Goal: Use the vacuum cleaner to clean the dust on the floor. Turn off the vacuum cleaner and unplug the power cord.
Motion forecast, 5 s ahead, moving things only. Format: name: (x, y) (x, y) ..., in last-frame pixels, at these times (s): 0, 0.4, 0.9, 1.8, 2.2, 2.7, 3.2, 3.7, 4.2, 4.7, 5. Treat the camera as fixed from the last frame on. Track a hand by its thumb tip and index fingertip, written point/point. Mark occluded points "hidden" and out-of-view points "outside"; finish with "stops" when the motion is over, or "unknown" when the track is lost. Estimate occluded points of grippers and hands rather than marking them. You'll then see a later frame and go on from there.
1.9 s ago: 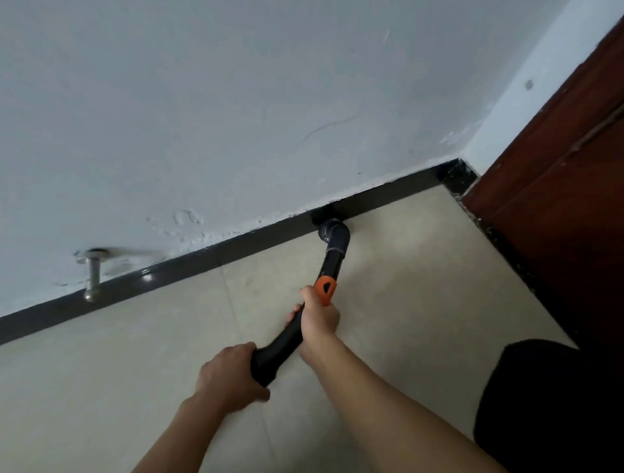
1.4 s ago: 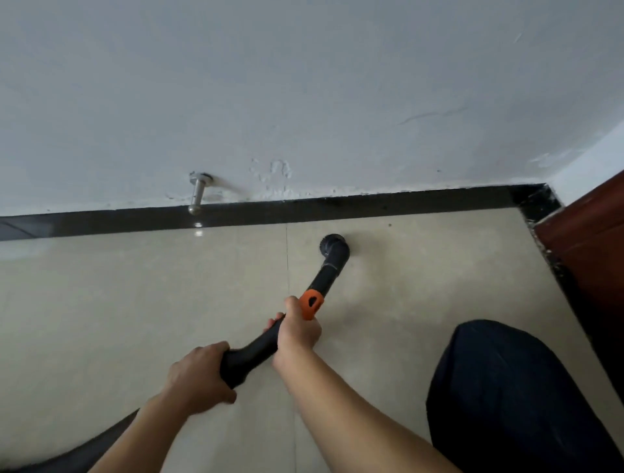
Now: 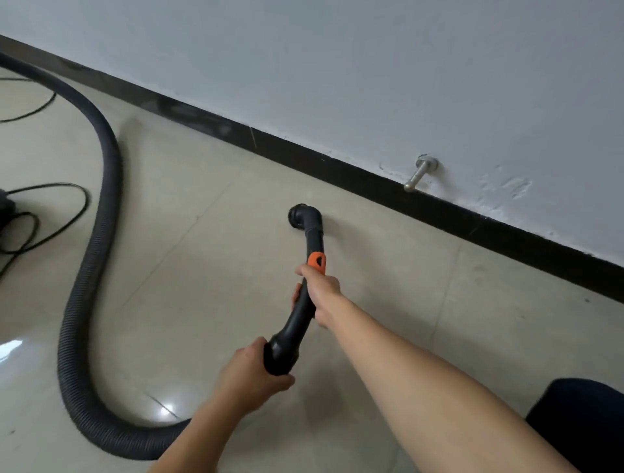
gray canister vacuum cleaner: (5, 207) (5, 207) (5, 207) (5, 207) (5, 207) (5, 207) (5, 207) outside outside outside hidden
ribbed vacuum hose with nozzle: (276, 359) (315, 332) (127, 386) hidden hidden hidden hidden hidden hidden hidden hidden
left hand: (294, 376)/(273, 356) (318, 353)/(307, 329) (168, 381)/(153, 340) unknown
right hand: (293, 276)/(302, 281) (337, 256)/(342, 260) (315, 298)/(330, 310) unknown

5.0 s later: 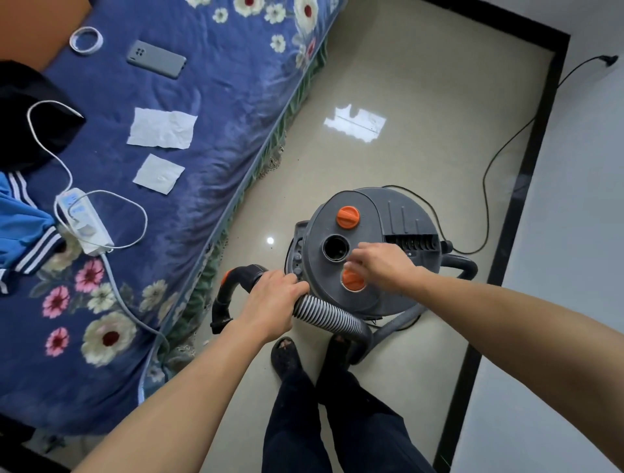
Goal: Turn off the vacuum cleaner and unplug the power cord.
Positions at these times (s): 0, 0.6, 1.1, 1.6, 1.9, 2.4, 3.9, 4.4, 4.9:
ribbed vacuum hose with nozzle: (320, 313) (315, 303) (323, 298) (380, 285) (479, 218) (442, 288) (463, 128) (434, 185) (444, 200)
left hand: (292, 304)/(305, 296) (291, 301)/(306, 291) (291, 298)/(308, 287) (292, 244)/(324, 226) (262, 267)/(279, 234) (337, 352)/(331, 341) (355, 144)/(359, 126) (367, 187)/(366, 177) (382, 184)/(371, 174)
right hand: (346, 262)/(351, 261) (356, 213)/(351, 212) (362, 223)/(345, 212) (363, 333)/(360, 312) (407, 284)/(425, 278) (546, 130)/(568, 134) (476, 213)/(492, 208) (450, 252)/(451, 255) (449, 249)/(453, 273)

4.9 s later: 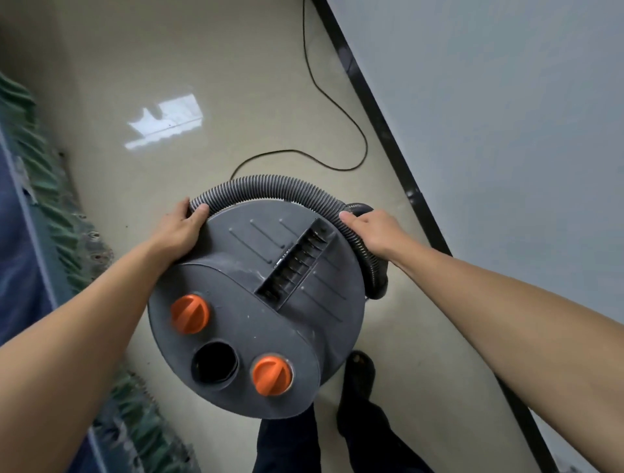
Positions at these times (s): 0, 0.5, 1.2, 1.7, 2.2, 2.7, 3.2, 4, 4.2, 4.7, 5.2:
gray canister vacuum cleaner: (258, 304) (259, 304) (264, 323) (246, 396) (231, 468) (174, 358) stops
ribbed vacuum hose with nozzle: (278, 186) (280, 189) (258, 204) (234, 262) (222, 321) (319, 266) stops
black power cord with plug: (361, 137) (361, 137) (361, 137) (361, 137) (361, 137) (361, 137) (361, 137) (361, 137) (361, 137) (361, 137) outside
left hand: (206, 206)/(188, 201) (227, 215)/(218, 208) (307, 285)/(296, 255) (277, 355)/(261, 343) (250, 428)/(227, 413) (355, 299)/(323, 279) outside outside outside outside outside
right hand: (341, 211)/(367, 235) (338, 222)/(344, 244) (347, 270)/(350, 248) (327, 323)/(328, 286) (354, 341)/(343, 319) (522, 208)/(519, 213) outside outside outside outside outside

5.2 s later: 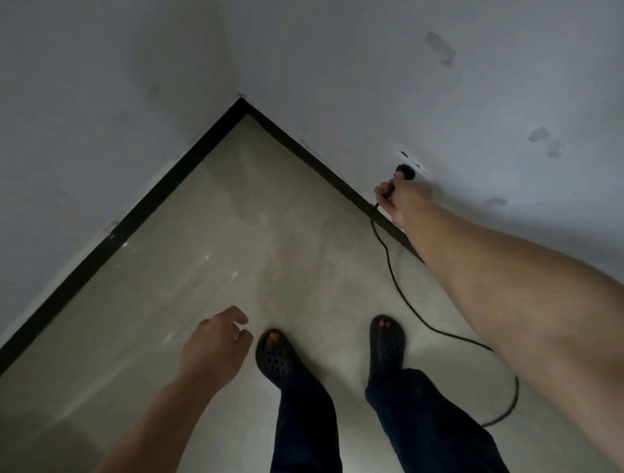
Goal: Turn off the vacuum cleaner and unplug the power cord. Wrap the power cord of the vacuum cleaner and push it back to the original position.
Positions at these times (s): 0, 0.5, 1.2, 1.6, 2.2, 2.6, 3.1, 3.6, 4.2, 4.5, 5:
black power cord with plug: (392, 273) (382, 252) (351, 253) (477, 459) hidden hidden hidden hidden hidden hidden hidden
left hand: (245, 328)/(247, 318) (225, 311)/(231, 303) (235, 306)/(239, 295) (314, 437)/(321, 407) unknown
right hand: (395, 175)/(387, 183) (396, 174)/(387, 182) (349, 251)/(343, 254) outside unknown

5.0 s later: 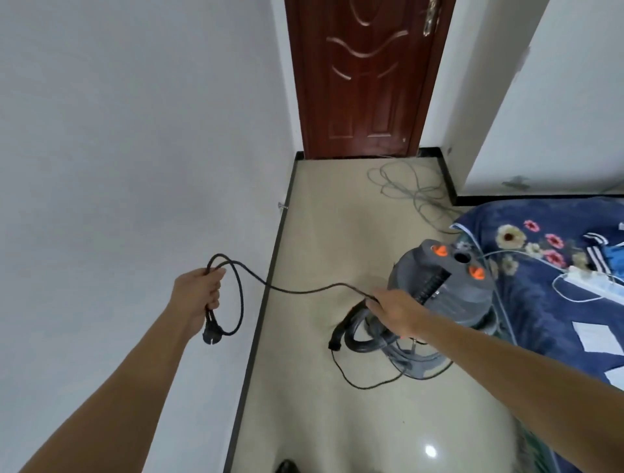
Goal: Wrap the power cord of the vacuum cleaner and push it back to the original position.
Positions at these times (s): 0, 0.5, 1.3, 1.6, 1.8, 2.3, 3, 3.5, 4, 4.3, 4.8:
black power cord with plug: (239, 288) (251, 208) (262, 80) (308, 103) (347, 102) (385, 111) (387, 192) (377, 194) (372, 212) (399, 196) (410, 190)
left hand: (226, 272)/(223, 276) (257, 198)/(258, 208) (257, 53)/(258, 58) (314, 92)/(314, 96) (349, 102)/(347, 105) (394, 91)/(387, 92) (397, 175)/(393, 174) (382, 191)/(380, 189) (383, 208)/(381, 204) (409, 196)/(407, 192) (413, 197)/(412, 196)
right hand: (367, 299)/(374, 309) (273, 192)/(284, 194) (343, 163)/(340, 173) (346, 111)/(346, 120) (366, 97)/(364, 105) (383, 191)/(380, 192) (329, 244)/(325, 247) (326, 227)/(323, 228) (319, 259)/(315, 260) (327, 244)/(323, 243) (393, 190)/(388, 193)

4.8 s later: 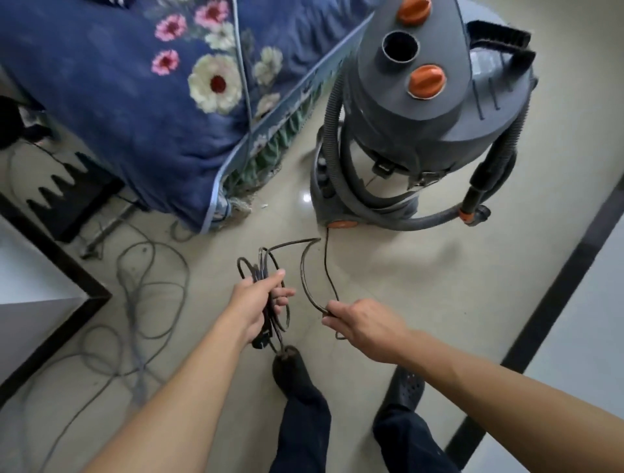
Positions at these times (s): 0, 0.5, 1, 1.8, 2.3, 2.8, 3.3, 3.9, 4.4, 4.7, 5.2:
gray canister vacuum cleaner: (424, 107) (424, 107) (426, 98) (578, 196) (577, 232) (574, 231) (574, 231) (574, 231) (574, 231) (564, 227) (486, 227)
black power cord with plug: (273, 293) (231, 247) (296, 233) (329, 282) (366, 209) (306, 123) (224, 232) outside outside outside (557, 185)
left hand: (285, 271)/(282, 278) (241, 220)/(243, 221) (306, 220)/(309, 223) (336, 263)/(343, 267) (364, 184)/(374, 192) outside/(346, 31) (230, 179)/(230, 192) outside outside outside (613, 230)/(604, 206)
right hand: (322, 318)/(339, 324) (349, 245)/(352, 231) (470, 68)/(477, 53) outside outside (372, 278)/(367, 266) outside outside outside outside (603, 209)/(606, 201)

